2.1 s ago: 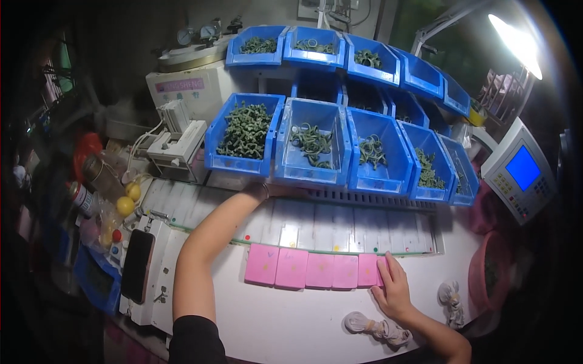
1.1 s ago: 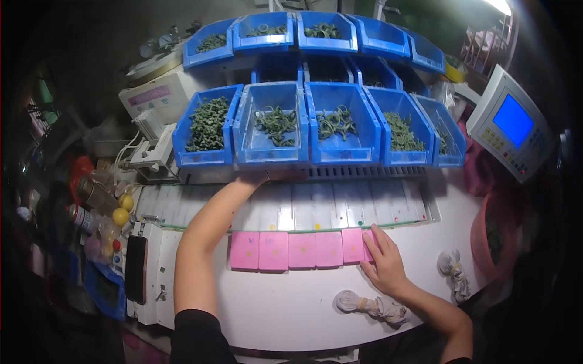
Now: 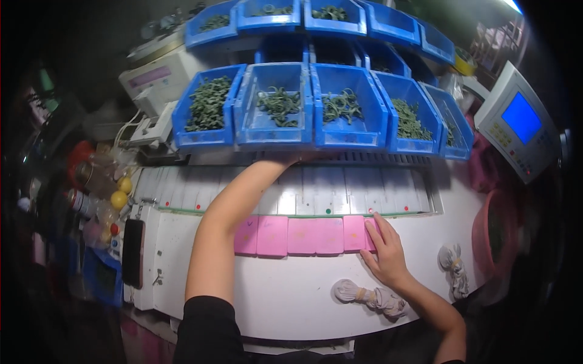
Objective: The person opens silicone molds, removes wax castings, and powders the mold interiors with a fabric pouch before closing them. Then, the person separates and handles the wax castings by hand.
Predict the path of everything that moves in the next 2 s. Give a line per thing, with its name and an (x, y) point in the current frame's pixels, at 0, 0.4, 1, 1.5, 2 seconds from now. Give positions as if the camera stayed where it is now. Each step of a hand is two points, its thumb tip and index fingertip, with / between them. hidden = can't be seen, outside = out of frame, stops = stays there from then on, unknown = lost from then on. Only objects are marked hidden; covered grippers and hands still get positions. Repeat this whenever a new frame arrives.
bunch of pink silicone molds: hidden (268, 268) (139, 350) (136, 343) hidden
left hand: (330, 155)/(334, 138) (283, 284)/(264, 239) (150, 351)/(127, 344) (144, 344)/(125, 335) unknown
right hand: (363, 252)/(369, 223) (370, 233)/(371, 209) (381, 210)/(380, 190) (391, 204)/(387, 182) unknown

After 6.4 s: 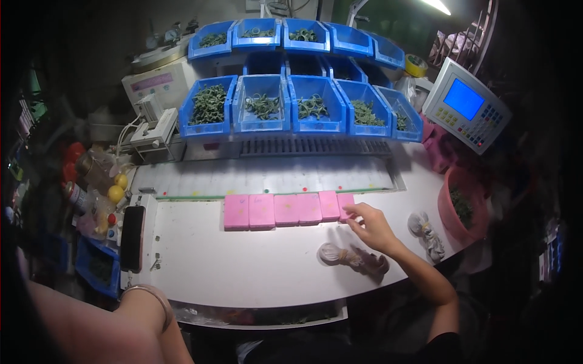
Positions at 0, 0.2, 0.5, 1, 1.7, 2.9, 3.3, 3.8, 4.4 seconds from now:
small pink silicone mold with blue interior: (346, 206) (341, 209) (345, 219) (296, 263) (288, 282) (303, 303) (303, 295) (315, 280) (307, 269)
green wax casting: hidden hidden hidden (295, 258) (290, 268) (303, 282) (302, 280) (343, 206) hidden
right hand: (346, 223)/(343, 210) (342, 224)/(339, 192) (346, 233)/(343, 193) (303, 287)/(311, 263) (300, 257)/(296, 253) (323, 286)/(319, 278) (320, 311)/(331, 310) (350, 207)/(350, 202) (330, 257)/(317, 246)

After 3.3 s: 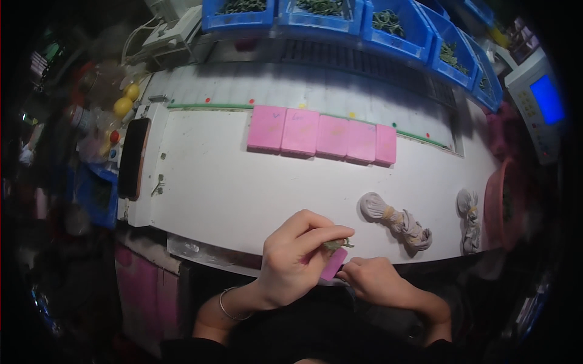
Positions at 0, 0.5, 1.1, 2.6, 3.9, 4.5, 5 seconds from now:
small pink silicone mold with blue interior: (333, 265) (363, 244) (352, 227) (333, 211) (341, 212) (346, 207) (196, 90)
tied fabric powder pouch: (394, 220) (394, 220) (394, 220) (366, 203) (370, 228) (394, 221) (394, 221)
green wax casting: (337, 244) (414, 157) hidden hidden hidden hidden hidden
left hand: (330, 243)/(348, 229) (362, 222)/(366, 213) (344, 185)/(364, 205) (318, 170)/(344, 187) (327, 184)/(341, 183) (351, 213)/(358, 180) (199, 90)/(206, 92)
right hand: (341, 276)/(353, 276) (422, 162)/(423, 154) (376, 218)/(366, 201) (351, 212)/(342, 186) (366, 241)/(348, 214) (348, 216)/(350, 198) (386, 176)/(391, 143)

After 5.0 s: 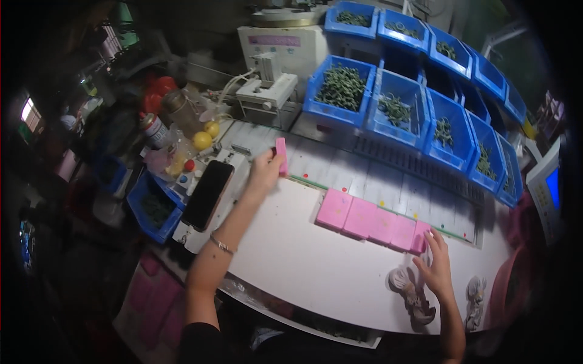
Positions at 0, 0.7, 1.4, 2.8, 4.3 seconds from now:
small pink silicone mold with blue interior: (281, 157) (257, 128) hidden hidden hidden
small pink silicone mold with yellow interior: (420, 238) (424, 240) (373, 264) (353, 301) (375, 309)
green wax casting: hidden hidden (372, 257) (400, 276) (390, 281)
left hand: (281, 156)/(286, 159) (303, 151)/(297, 137) (364, 242)/(379, 257) (362, 254)/(383, 277) (386, 294)/(385, 289)
right hand: (415, 262)/(425, 235) (417, 257)/(436, 216) (365, 291)/(394, 274) (413, 275)/(409, 271) (401, 284)/(402, 275)

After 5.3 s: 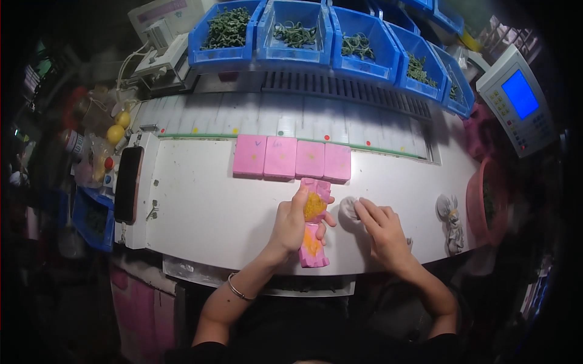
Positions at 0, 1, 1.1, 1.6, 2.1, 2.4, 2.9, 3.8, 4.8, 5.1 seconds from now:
small pink silicone mold with yellow interior: (314, 223) (311, 228) (311, 227) (309, 225) (316, 218) (305, 221) (324, 218) (155, 97) (161, 98) hidden
pink silicone mold with green interior: (338, 162) (338, 162) (338, 162) (338, 162) (338, 162) (338, 162) (338, 162) (338, 162) (331, 199) (314, 218)
tied fabric powder pouch: (369, 222) (343, 220) (342, 219) (340, 226) (343, 244) (358, 231) (370, 232) stops
left hand: (303, 184)/(330, 203) (299, 189)/(320, 208) (297, 187)/(320, 208) (297, 190)/(321, 203) (306, 195)/(321, 194) (294, 194)/(311, 194) (327, 224)/(339, 194) (173, 103)/(167, 101) (328, 202)/(339, 201) (320, 235)/(310, 197)
right hand: (372, 235)/(359, 204) (330, 228)/(316, 206) (329, 228)/(315, 207) (335, 237)/(317, 217) (339, 256)/(320, 229) (348, 241)/(334, 212) (329, 231)/(329, 211) (330, 211)/(323, 192) (322, 238)/(333, 187) (317, 249)/(329, 217)

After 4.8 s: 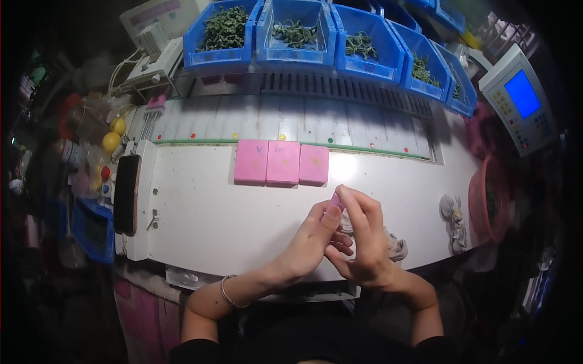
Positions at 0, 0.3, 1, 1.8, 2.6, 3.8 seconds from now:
pink silicone mold with green interior: (336, 202) (319, 221) (312, 235) (312, 234) (316, 234) (296, 248)
left hand: (335, 206)/(344, 204) (326, 239)/(314, 200) (318, 239)/(310, 210) (307, 230)/(296, 241) (308, 231)/(305, 241) (253, 230)/(314, 209)
right hand: (329, 242)/(341, 191) (324, 253)/(336, 221) (322, 240)/(315, 235) (320, 241)/(324, 241) (319, 241)/(325, 244) (340, 247)/(333, 237)

